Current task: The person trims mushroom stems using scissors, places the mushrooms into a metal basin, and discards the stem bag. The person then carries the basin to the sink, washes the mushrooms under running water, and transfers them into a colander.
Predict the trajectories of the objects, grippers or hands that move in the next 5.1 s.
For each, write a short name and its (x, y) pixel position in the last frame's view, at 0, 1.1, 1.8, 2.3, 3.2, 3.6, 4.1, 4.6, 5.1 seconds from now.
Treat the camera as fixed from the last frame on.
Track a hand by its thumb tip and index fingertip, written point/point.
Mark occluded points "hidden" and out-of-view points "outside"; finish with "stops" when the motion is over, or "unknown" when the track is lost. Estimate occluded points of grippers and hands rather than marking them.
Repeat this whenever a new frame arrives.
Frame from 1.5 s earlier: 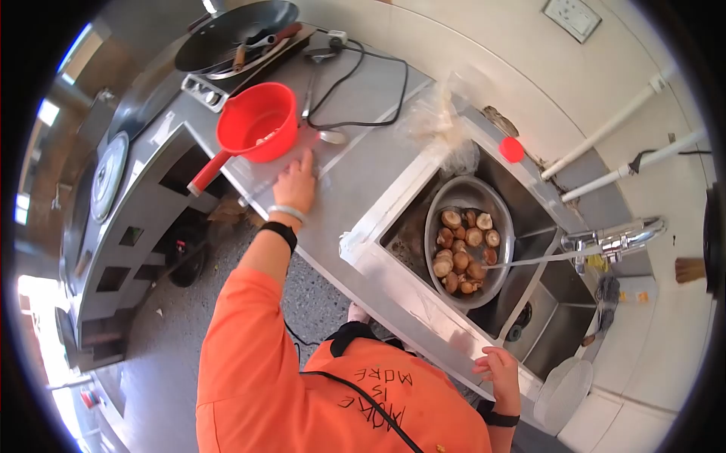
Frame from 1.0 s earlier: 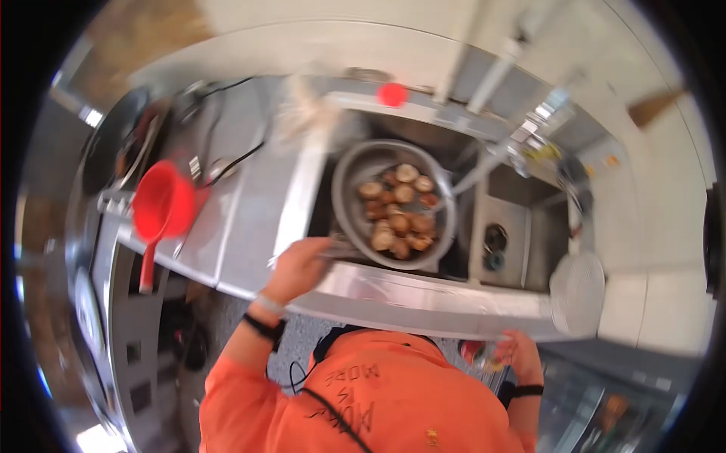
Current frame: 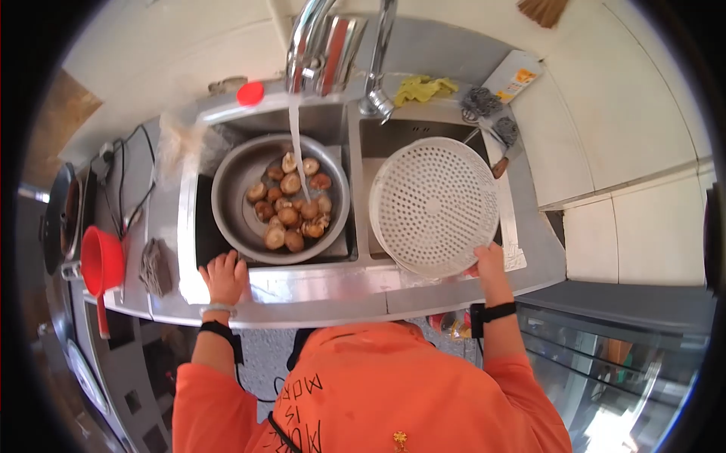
white plastic colander: (434, 207) (442, 198) (444, 203) (442, 202) (444, 208) (445, 212) (444, 221) (443, 206) (441, 206)
left hand: (241, 265)/(233, 253) (282, 212)/(273, 186) (233, 188)/(221, 182) (226, 212)/(218, 192) (318, 209)/(315, 191) (287, 195)/(284, 163) (320, 193)/(317, 168) (288, 211)/(296, 196) (310, 220)/(316, 200)
right hand: (478, 249)/(471, 244) (456, 245)/(450, 244) stops

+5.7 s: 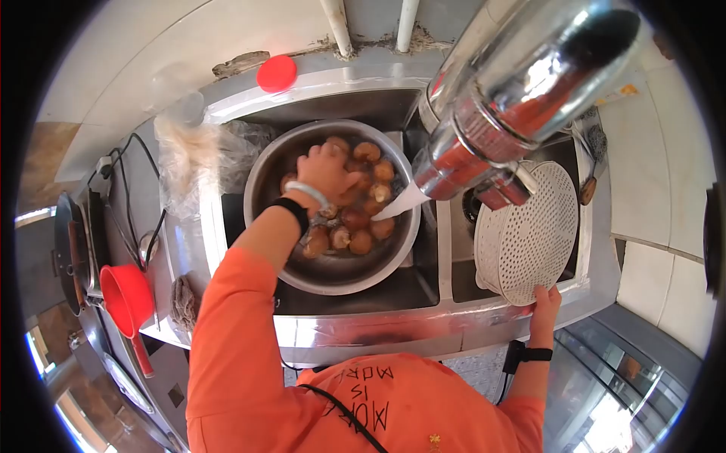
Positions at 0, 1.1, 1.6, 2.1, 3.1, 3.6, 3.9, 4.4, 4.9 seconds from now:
left hand: (356, 188)/(343, 170) (353, 210)/(352, 200) (362, 217)/(364, 197) (362, 200)/(363, 194) (358, 219)/(370, 205) (356, 216)/(368, 207) (355, 215)/(363, 211) (358, 213)/(368, 207) (363, 214)/(370, 210)

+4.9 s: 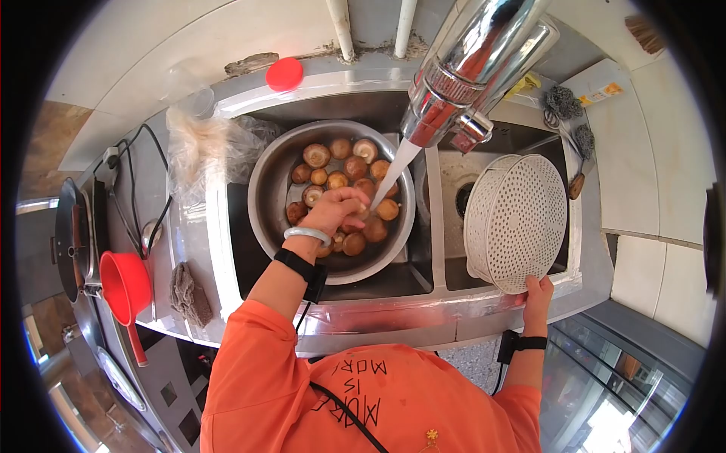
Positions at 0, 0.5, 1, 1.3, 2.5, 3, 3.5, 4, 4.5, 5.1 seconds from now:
white plastic colander: (517, 223) (517, 224) (517, 224) (469, 240) (448, 266) stops
brown mushroom: hidden hidden hidden hidden (401, 220) (489, 269) (486, 264) stops
brown mushroom: hidden hidden hidden hidden hidden hidden hidden hidden (439, 273) (460, 272)
left hand: (361, 204)/(367, 200) (375, 208)/(378, 190) (353, 211)/(353, 204) (400, 241)/(410, 225) (392, 249)/(403, 237) (367, 231)/(362, 195) (329, 203)/(327, 199) (361, 167)/(346, 135) (339, 206)/(343, 187) (366, 224)/(371, 197)

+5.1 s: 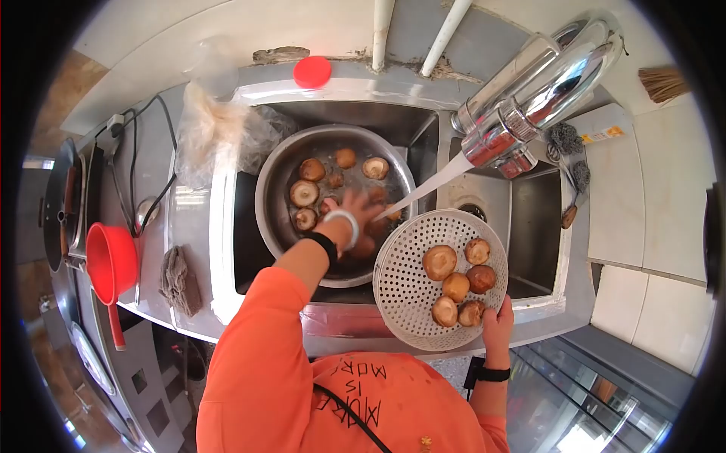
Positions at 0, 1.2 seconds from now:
left hand: (369, 231)/(377, 205) (351, 234)/(353, 212)

